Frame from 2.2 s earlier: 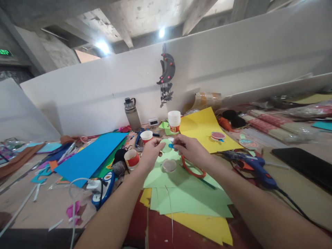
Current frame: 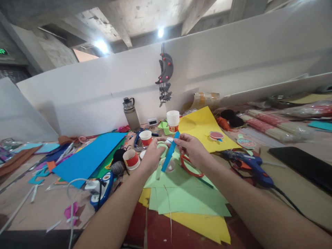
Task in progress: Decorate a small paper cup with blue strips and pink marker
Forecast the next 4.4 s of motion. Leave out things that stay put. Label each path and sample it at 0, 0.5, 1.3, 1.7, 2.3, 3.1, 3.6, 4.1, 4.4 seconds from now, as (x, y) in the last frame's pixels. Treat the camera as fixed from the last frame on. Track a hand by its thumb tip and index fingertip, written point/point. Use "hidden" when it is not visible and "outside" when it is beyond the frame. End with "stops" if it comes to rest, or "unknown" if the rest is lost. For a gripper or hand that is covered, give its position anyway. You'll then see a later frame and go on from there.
wide blue paper strip: (171, 151) (164, 150) (158, 148) (157, 149) (144, 137) (140, 135) (151, 141) (154, 145) (155, 145)
red and yellow scissors: (189, 165) (186, 159) (187, 147) (188, 139) (177, 165) (180, 162) (182, 151) (182, 155) (181, 156)
left hand: (170, 145)/(167, 141) (169, 143)/(166, 145) (160, 140)/(159, 142) (160, 141)/(159, 143) (144, 131)/(142, 132) (140, 129)/(139, 130) (154, 135)/(152, 135) (157, 139)/(155, 139) (159, 140)/(157, 141)
right hand: (174, 139)/(178, 141) (176, 140)/(177, 142) (189, 152)/(185, 139) (186, 147)/(183, 134) (176, 167)/(174, 157) (174, 163)/(171, 152) (175, 148)/(176, 140) (176, 156)/(173, 150) (175, 158)/(172, 152)

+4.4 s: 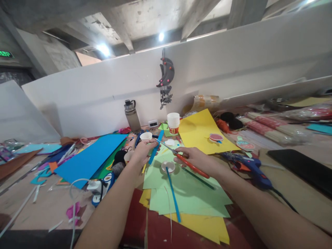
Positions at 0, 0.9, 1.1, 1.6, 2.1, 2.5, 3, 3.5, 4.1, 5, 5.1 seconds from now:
wide blue paper strip: (156, 147) (156, 148) (156, 147) (156, 148) (156, 148) (156, 149) (156, 158) (153, 163) (155, 171) stops
red and yellow scissors: (182, 158) (181, 158) (181, 158) (181, 158) (181, 159) (181, 159) (184, 163) (187, 156) (193, 170) stops
left hand: (160, 142)/(158, 142) (159, 142)/(158, 143) (160, 142)/(158, 143) (159, 142)/(158, 143) (160, 143)/(158, 144) (160, 143)/(158, 145) (162, 149)/(162, 152) (163, 155)/(161, 156) (155, 151)/(156, 148) (156, 140)/(151, 141) (156, 140)/(152, 141)
right hand: (175, 159)/(173, 153) (174, 159)/(173, 158) (174, 159)/(173, 157) (174, 159)/(174, 159) (175, 160)/(175, 161) (174, 159)/(175, 161) (175, 163)/(178, 168) (187, 155)/(189, 154) (170, 147)/(170, 147) (160, 148)/(162, 145) (161, 148)/(162, 147)

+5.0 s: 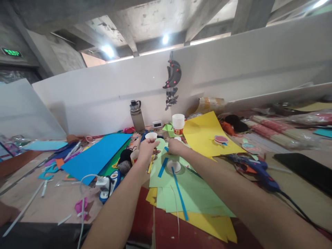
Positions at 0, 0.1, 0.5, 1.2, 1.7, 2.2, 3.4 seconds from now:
light green paper circle: (161, 145) (161, 144) (170, 150) (172, 151) (173, 155) (173, 158) (172, 159)
short blue paper piece: (167, 149) (167, 146) (177, 146) (177, 146) (177, 149) (176, 156) (175, 155)
left hand: (162, 140)/(157, 140) (162, 140)/(158, 140) (171, 148)/(167, 148) (177, 151)/(173, 152) (177, 153)/(174, 154) (173, 165)/(170, 158) (173, 168)/(169, 163)
right hand: (165, 148)/(166, 145) (166, 148)/(167, 146) (176, 147)/(175, 143) (176, 147)/(178, 147) (176, 151)/(178, 152) (175, 159)/(181, 158) (175, 158)/(180, 158)

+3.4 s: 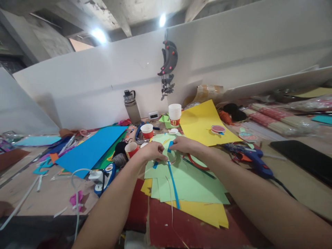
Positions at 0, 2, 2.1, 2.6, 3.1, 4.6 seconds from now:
light green paper circle: (167, 150) (163, 137) (162, 138) (163, 139) (202, 147) (164, 139)
blue hot glue gun: (253, 157) hidden (289, 133) (280, 132) (272, 131) (188, 133)
left hand: (168, 160)/(164, 154) (164, 136)/(161, 136) (164, 136)/(161, 136) (165, 136)/(162, 136) (203, 144)/(196, 144) (165, 137)/(163, 138)

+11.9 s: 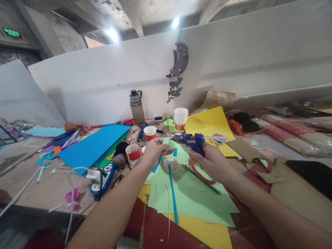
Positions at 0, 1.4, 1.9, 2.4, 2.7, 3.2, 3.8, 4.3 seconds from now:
light green paper circle: (169, 145) (169, 143) (164, 141) (164, 140) (164, 139) (161, 138) (162, 139) (171, 144)
short blue paper piece: (175, 152) (175, 152) (175, 152) (175, 152) (175, 152) (174, 150) (175, 146) (188, 138)
blue hot glue gun: (196, 142) (257, 162) (249, 165) (235, 166) (242, 169) stops
left hand: (170, 145)/(168, 142) (169, 145)/(166, 142) (165, 142)/(163, 140) (165, 141)/(162, 139) (164, 140)/(162, 137) (162, 139)/(161, 135) (162, 140)/(161, 136) (172, 145)/(171, 141)
right hand: (190, 150)/(189, 148) (242, 160)/(240, 158) (242, 163)/(242, 164) (224, 165)/(226, 168) (180, 155)/(179, 153) (175, 157)/(174, 152) (176, 153)/(174, 144) (181, 140)/(182, 140)

